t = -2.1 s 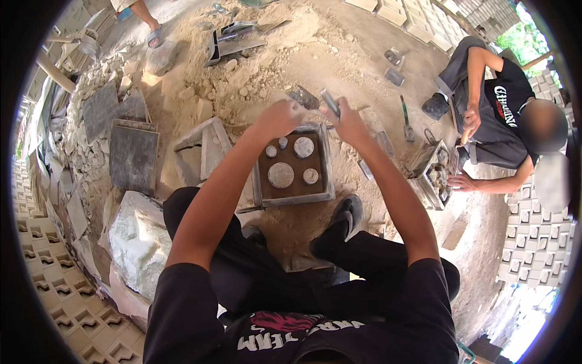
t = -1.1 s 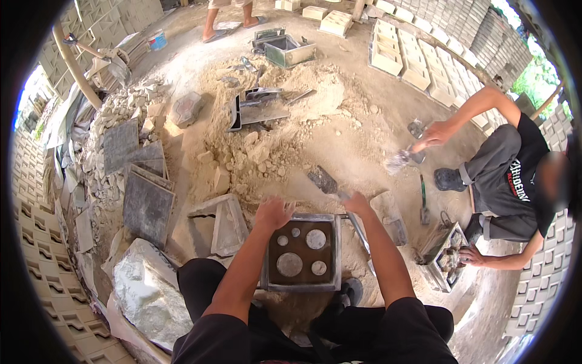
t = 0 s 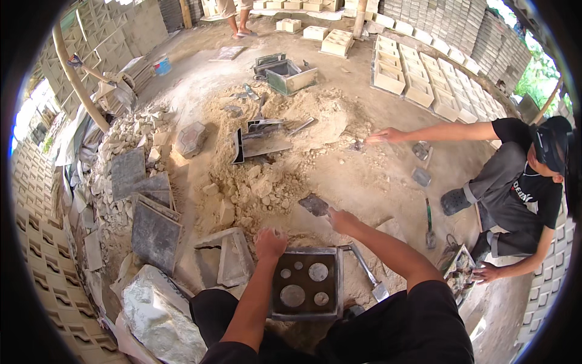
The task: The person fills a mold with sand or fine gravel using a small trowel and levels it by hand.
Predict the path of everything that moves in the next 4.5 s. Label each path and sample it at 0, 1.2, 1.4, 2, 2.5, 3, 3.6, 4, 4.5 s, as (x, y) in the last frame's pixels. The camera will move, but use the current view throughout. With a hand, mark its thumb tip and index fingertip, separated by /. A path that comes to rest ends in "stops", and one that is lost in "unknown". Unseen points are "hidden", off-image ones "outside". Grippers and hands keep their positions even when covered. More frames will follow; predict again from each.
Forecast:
small metal trowel: (318, 207) (303, 192) (293, 197) (326, 204) (298, 192) (298, 196) (301, 189) (309, 187) (295, 190)
right hand: (330, 220)/(332, 212) (306, 201)/(310, 196) (298, 208)/(303, 202) (333, 214)/(340, 213) (299, 195)/(305, 203) (300, 195)/(306, 199) (303, 200)/(310, 201) (307, 196)/(310, 198) (304, 197)/(309, 194)

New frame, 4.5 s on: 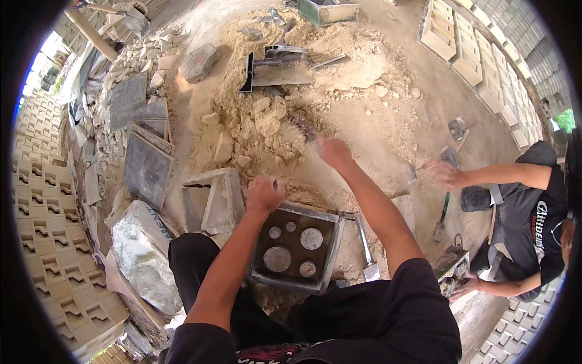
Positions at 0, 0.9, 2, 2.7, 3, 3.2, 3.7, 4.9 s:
small metal trowel: (308, 132) (333, 111) (314, 144) (341, 164) (348, 198) (343, 233) (340, 246) (325, 279)
left hand: (279, 183)/(275, 185) (280, 184)/(274, 187) (280, 181)/(276, 182) (287, 170)/(282, 173) (302, 169)/(303, 165) (320, 188)/(325, 181) (348, 210)/(347, 195) (323, 241)/(326, 233)
right hand: (317, 143)/(324, 141) (336, 131)/(341, 128) (308, 151)/(315, 154) (340, 179)/(349, 187) (347, 210)/(348, 217) (342, 245)/(344, 245) (328, 256)/(333, 256) (314, 291)/(324, 291)

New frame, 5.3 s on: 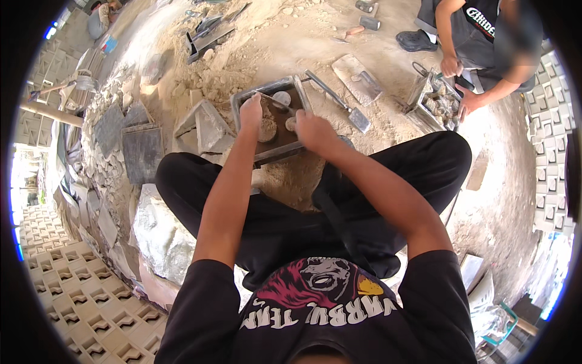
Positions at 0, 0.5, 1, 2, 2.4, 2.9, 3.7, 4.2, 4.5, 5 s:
small metal trowel: (282, 106) (331, 65) (311, 56) (273, 51) (284, 58) (312, 85) (314, 86) (284, 110) (280, 118) (309, 83)
left hand: (260, 96)/(262, 98) (255, 80)/(253, 86) (251, 83)/(253, 96) (250, 88)/(251, 98) (252, 71)/(239, 71) (303, 73)/(296, 68) (289, 82)/(286, 80) (267, 105)/(260, 114) (261, 120)/(260, 126) (287, 122)/(270, 102)
right hand: (294, 124)/(303, 120) (333, 79)/(345, 80) (320, 55)/(331, 56) (277, 56)/(285, 57) (292, 64)/(301, 63) (315, 95)/(325, 95) (317, 98)/(327, 97) (304, 119)/(309, 117) (303, 123)/(305, 121) (320, 97)/(328, 93)

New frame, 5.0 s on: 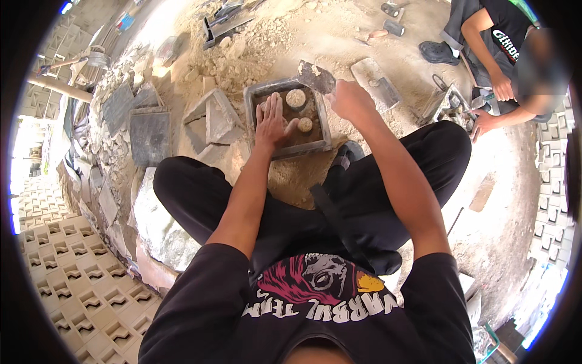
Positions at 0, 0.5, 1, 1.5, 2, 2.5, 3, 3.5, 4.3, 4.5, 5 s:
small metal trowel: (321, 82) (322, 77) (315, 79) (322, 102) (314, 89) (333, 120) (330, 99) (332, 52) (265, 59) (277, 52) (290, 68)
left hand: (294, 119)/(278, 96) (308, 105)/(299, 84) (308, 147)/(313, 132) (280, 99)/(269, 84) (272, 88)/(255, 80) (260, 104)/(244, 99) (260, 100)/(246, 97) (258, 85)/(250, 82) (264, 90)/(254, 87) (264, 89)/(254, 87) (240, 88)/(243, 82)
right hand: (331, 98)/(340, 95) (330, 94)/(342, 93) (324, 93)/(334, 91) (331, 124)/(334, 125) (323, 113)/(327, 117) (324, 120)/(332, 127) (320, 96)/(325, 98) (341, 59)/(357, 59) (268, 59)/(279, 63) (279, 53)/(292, 58) (296, 69)/(311, 73)

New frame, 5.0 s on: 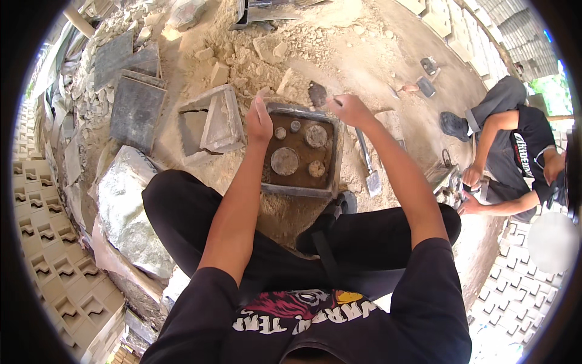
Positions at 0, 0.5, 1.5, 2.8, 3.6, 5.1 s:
small metal trowel: (319, 95) (323, 108) (288, 80) (338, 75) (322, 57) (357, 81)
left hand: (260, 99)/(263, 90) (295, 116)/(289, 100) (277, 107)/(267, 105) (272, 107)/(264, 108) (270, 108)/(260, 110) (283, 101)/(277, 99)
right hand: (327, 101)/(338, 109) (343, 114)/(353, 110) (288, 79)/(299, 83) (342, 81)/(346, 89) (326, 61)/(331, 70) (353, 93)/(362, 104)

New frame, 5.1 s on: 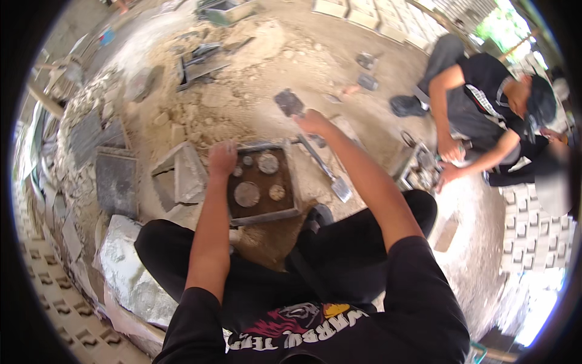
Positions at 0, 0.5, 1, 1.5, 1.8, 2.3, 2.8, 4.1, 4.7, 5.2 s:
small metal trowel: (292, 106) (248, 98) (254, 96) (251, 166) (244, 179) (249, 198) (266, 171) (294, 127) (245, 103) (249, 92)
left hand: (235, 145)/(230, 145) (243, 148)/(235, 153) (229, 145)/(228, 150) (208, 148)/(217, 141) (229, 153)/(234, 147) (234, 183)/(230, 175) (225, 178)/(218, 168) (239, 155)/(229, 146) (239, 154)/(230, 152) (239, 150)/(233, 149)
right hand: (291, 118)/(304, 123) (244, 99)/(253, 103) (255, 102)/(265, 109) (253, 179)/(268, 182) (237, 199)/(251, 193) (250, 224)/(263, 217) (290, 195)/(294, 187) (303, 140)/(315, 137) (245, 113)/(250, 115) (256, 102)/(263, 101)

